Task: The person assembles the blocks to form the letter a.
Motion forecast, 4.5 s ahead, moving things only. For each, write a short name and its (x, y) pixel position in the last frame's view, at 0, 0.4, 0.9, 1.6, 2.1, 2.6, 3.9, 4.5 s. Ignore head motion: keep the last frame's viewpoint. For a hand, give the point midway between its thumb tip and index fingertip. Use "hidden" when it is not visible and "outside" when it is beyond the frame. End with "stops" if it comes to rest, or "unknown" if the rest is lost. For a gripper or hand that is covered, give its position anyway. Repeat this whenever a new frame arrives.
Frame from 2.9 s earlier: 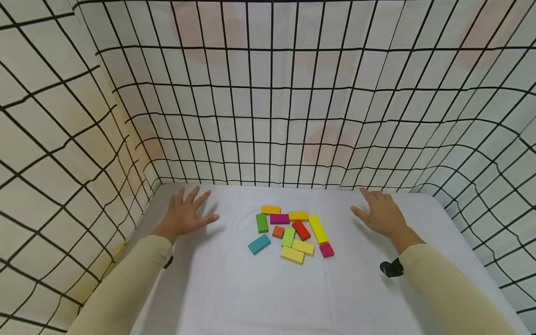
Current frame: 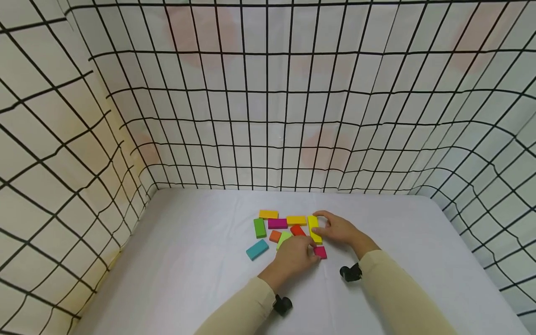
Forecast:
left hand: (321, 253) (317, 251) (318, 253) (318, 253) (297, 220) (296, 217) (299, 213) (299, 213)

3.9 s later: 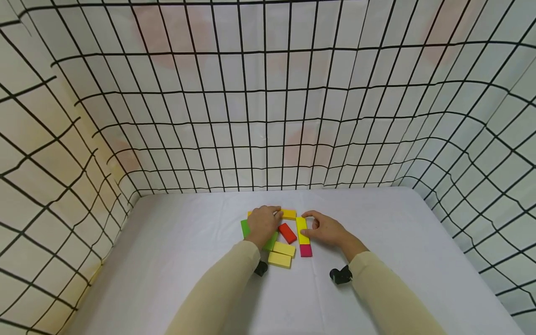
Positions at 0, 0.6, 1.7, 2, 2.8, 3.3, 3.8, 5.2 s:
orange-yellow block: (250, 213) (250, 213) (250, 213) (250, 213) (260, 209) stops
left hand: (285, 211) (285, 211) (271, 217) (270, 222) (268, 217) (268, 216) (269, 215) (275, 221)

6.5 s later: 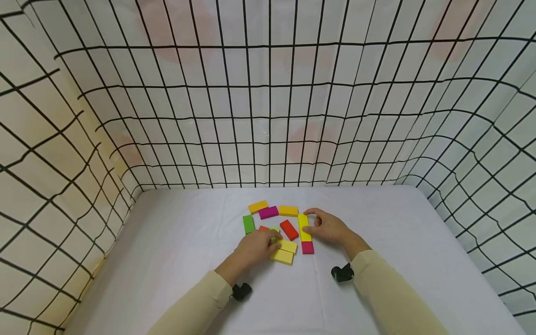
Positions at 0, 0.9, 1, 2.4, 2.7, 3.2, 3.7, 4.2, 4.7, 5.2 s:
left hand: (285, 243) (292, 245) (291, 245) (292, 245) (292, 245) (278, 235) (273, 238) (269, 242) stops

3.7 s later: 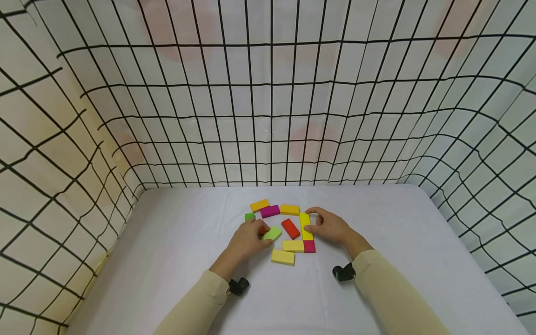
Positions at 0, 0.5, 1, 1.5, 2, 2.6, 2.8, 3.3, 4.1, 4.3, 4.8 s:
pale yellow block: (283, 257) (283, 257) (283, 257) (283, 257) (283, 257) (283, 257) (283, 257) (283, 257) (288, 264) (290, 267) (298, 271)
left hand: (275, 237) (271, 241) (267, 241) (269, 244) (269, 246) (270, 247) (270, 247) (275, 247) (284, 267) (288, 269) (301, 274)

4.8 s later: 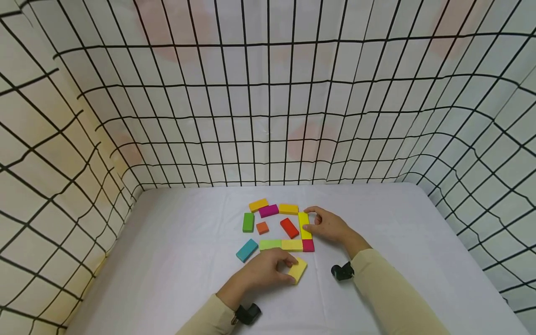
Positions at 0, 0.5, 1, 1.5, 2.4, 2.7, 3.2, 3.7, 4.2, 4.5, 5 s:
pale yellow block: (297, 270) (307, 271) (311, 268) (311, 263) stops
left hand: (300, 273) (309, 275) (314, 273) (315, 269) (314, 268) (314, 268) (314, 268) (291, 251) (257, 239) (253, 243) (253, 252)

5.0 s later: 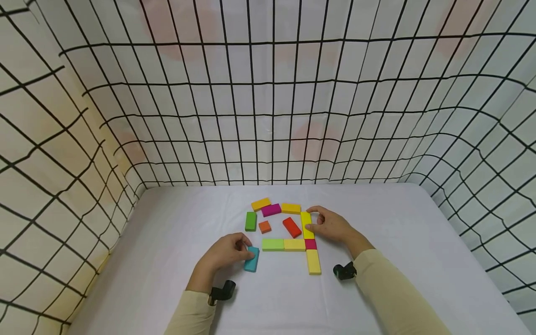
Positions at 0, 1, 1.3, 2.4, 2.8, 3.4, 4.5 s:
right hand: (310, 219) (310, 219) (310, 219) (309, 217) (282, 224) (269, 230) (279, 233)

